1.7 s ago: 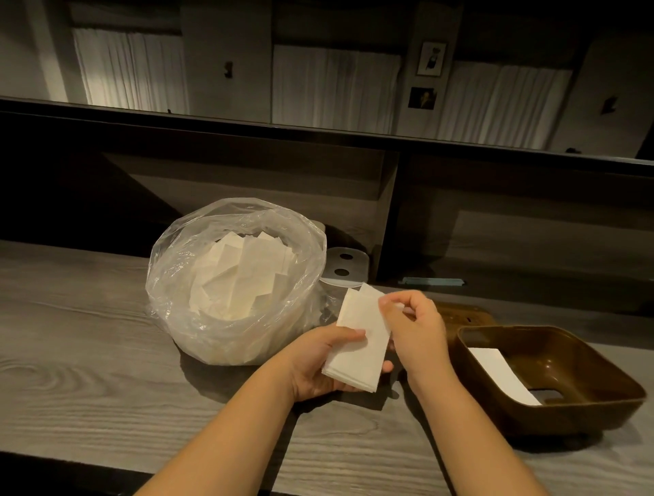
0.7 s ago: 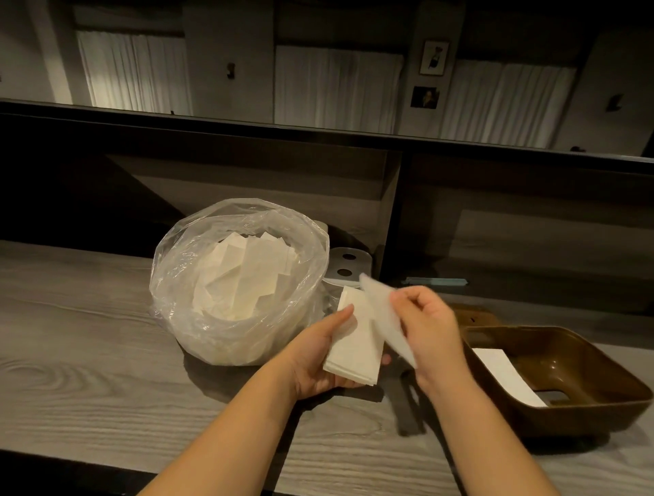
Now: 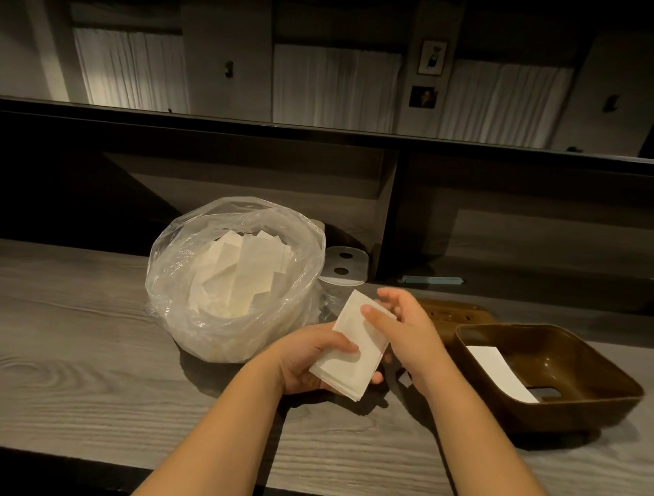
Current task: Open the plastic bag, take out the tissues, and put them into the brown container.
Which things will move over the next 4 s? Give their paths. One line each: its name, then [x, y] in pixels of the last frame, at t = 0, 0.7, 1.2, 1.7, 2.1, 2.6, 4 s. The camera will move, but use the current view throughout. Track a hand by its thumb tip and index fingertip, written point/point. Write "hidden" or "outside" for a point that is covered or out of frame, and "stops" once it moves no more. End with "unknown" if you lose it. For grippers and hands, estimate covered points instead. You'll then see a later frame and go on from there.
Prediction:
neat stack of white tissues: [354, 345] [367, 331] [367, 328] [364, 331] [368, 324] [365, 331] [360, 331]
left hand: [360, 352]/[375, 334] [354, 339]/[352, 279] [344, 333]/[339, 272] [348, 336]/[341, 280] [348, 348]/[350, 280] [342, 332]/[342, 281] [367, 302]/[369, 307]
right hand: [361, 306]/[372, 290] [371, 328]/[385, 297] [377, 329]/[391, 293] [368, 335]/[384, 297] [361, 341]/[378, 296] [367, 337]/[381, 304] [366, 299]/[372, 292]

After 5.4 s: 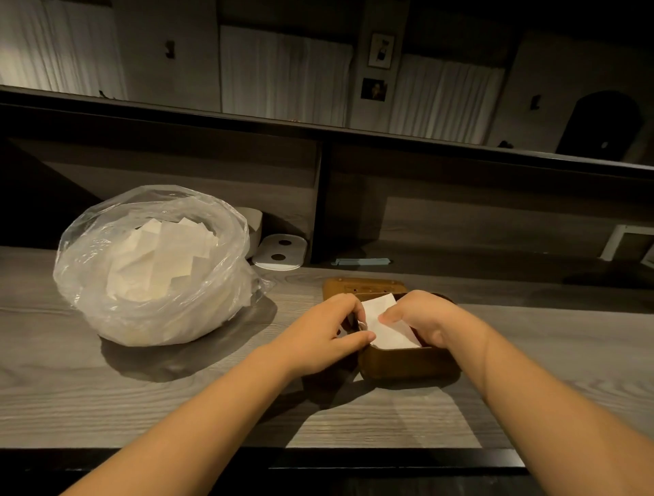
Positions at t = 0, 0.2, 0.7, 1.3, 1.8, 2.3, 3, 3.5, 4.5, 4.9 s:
loose bunch of white tissues: hidden hidden hidden hidden [154, 259] [155, 256] [203, 195] [290, 274] [273, 330] [273, 324]
left hand: [376, 331]/[369, 321] [376, 330]/[369, 315] [372, 316]/[369, 289] [186, 237]/[207, 218] [109, 243]/[128, 224] [114, 242]/[130, 226] [98, 176]/[173, 198] [283, 261]/[271, 252] [251, 307]/[262, 309] [249, 307]/[257, 300]
right hand: [379, 319]/[391, 307] [379, 308]/[395, 304] [372, 285]/[382, 288] [215, 234]/[213, 235] [189, 275]/[135, 226] [178, 278]/[166, 257] [214, 189]/[214, 167] [302, 264]/[320, 257] [292, 300]/[282, 304] [287, 305]/[301, 316]

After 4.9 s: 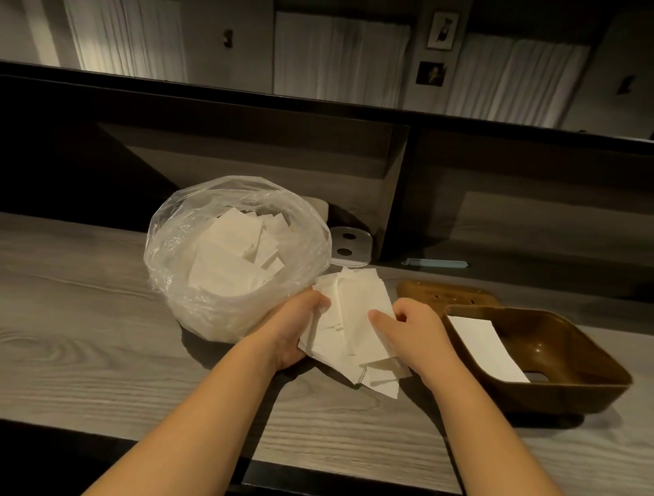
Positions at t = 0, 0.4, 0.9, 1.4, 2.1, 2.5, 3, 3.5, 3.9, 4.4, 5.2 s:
loose bunch of white tissues: [354, 329] [357, 327] [358, 334] [356, 372] [340, 371] [378, 322] [360, 314] [347, 315] [347, 315] [370, 306] [367, 315]
left hand: [328, 308]/[335, 301] [328, 318]/[337, 310] [326, 315]/[337, 310] [338, 312]/[351, 330] [334, 283]/[356, 319] [335, 320]/[352, 306] [368, 289]/[369, 275] [339, 279]/[343, 268] [342, 283]/[347, 270] [344, 283]/[350, 272] [355, 294]/[366, 291]
right hand: [370, 310]/[386, 324] [384, 294]/[388, 292] [387, 290]/[386, 280] [358, 315]/[351, 314] [349, 329]/[339, 320] [412, 243]/[417, 229] [371, 271]/[370, 267] [344, 352]/[375, 327] [371, 363]/[371, 344] [384, 264]/[383, 255] [387, 290]/[387, 293]

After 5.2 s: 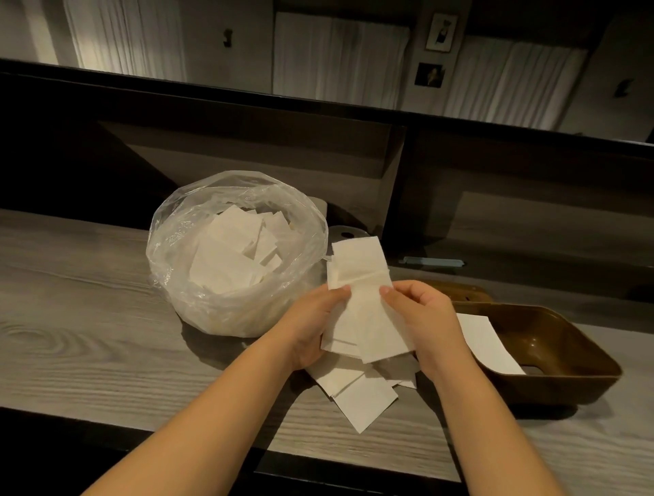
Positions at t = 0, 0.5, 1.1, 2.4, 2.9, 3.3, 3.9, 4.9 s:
loose bunch of white tissues: [363, 310] [362, 305] [365, 330] [340, 305] [345, 318] [367, 301] [372, 314] [340, 284]
left hand: [351, 290]/[363, 287] [344, 288]/[359, 290] [365, 328]/[374, 319] [331, 271]/[332, 254] [331, 266]/[323, 243] [349, 282]/[352, 265] [364, 290]/[376, 305] [337, 276]/[330, 247]
right hand: [383, 286]/[382, 288] [404, 271]/[402, 280] [396, 271]/[390, 271] [334, 356]/[361, 337] [353, 338]/[353, 335] [388, 272]/[390, 259] [400, 264]/[405, 262] [336, 322]/[366, 301]

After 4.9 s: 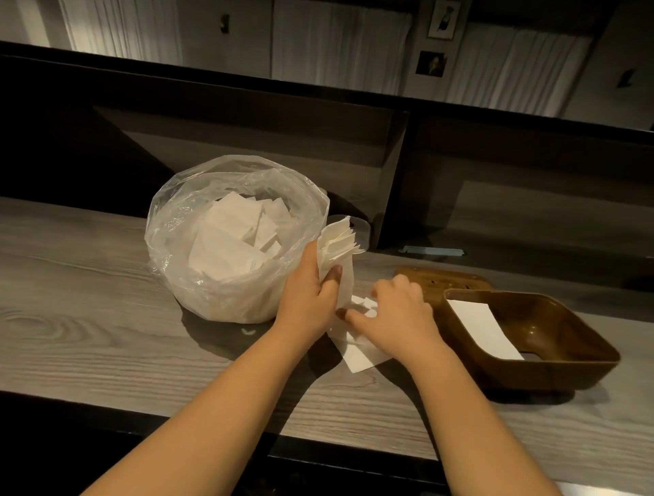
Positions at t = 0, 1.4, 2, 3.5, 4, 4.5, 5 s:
loose bunch of white tissues: [341, 271] [366, 299] [362, 306] [346, 290] [347, 289] [334, 278] [334, 284]
left hand: [338, 263]/[331, 235] [345, 274]/[345, 253] [345, 255]/[364, 277] [340, 268]/[348, 262] [349, 281]/[350, 268] [325, 273]/[335, 265] [324, 269]/[321, 249]
right hand: [337, 309]/[367, 289] [385, 272]/[388, 264] [369, 267]/[387, 254] [354, 285]/[391, 255] [358, 294]/[366, 276] [364, 325]/[376, 303] [360, 335]/[366, 310]

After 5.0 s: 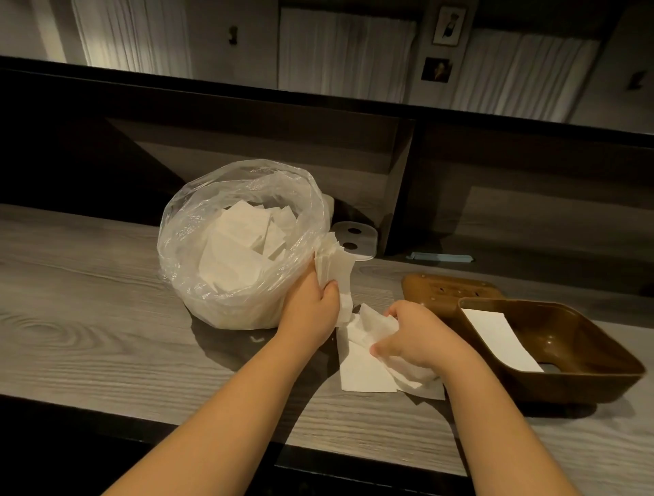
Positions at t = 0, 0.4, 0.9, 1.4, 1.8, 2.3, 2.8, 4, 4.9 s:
loose bunch of white tissues: [342, 291] [370, 302] [376, 316] [368, 296] [375, 301] [373, 303] [366, 308] [378, 317] [372, 316]
left hand: [332, 277]/[329, 257] [328, 276]/[325, 262] [357, 271]/[371, 286] [342, 282]/[345, 281] [350, 279]/[360, 289] [352, 270]/[371, 288] [347, 266]/[363, 281] [378, 314]/[384, 297] [371, 290]/[380, 295]
right hand: [369, 344]/[374, 318] [387, 293]/[396, 270] [379, 290]/[407, 257] [422, 260]/[433, 251] [407, 270]/[415, 253] [387, 283]/[393, 286] [375, 292]/[374, 297] [416, 264]/[414, 267] [392, 266]/[399, 261]

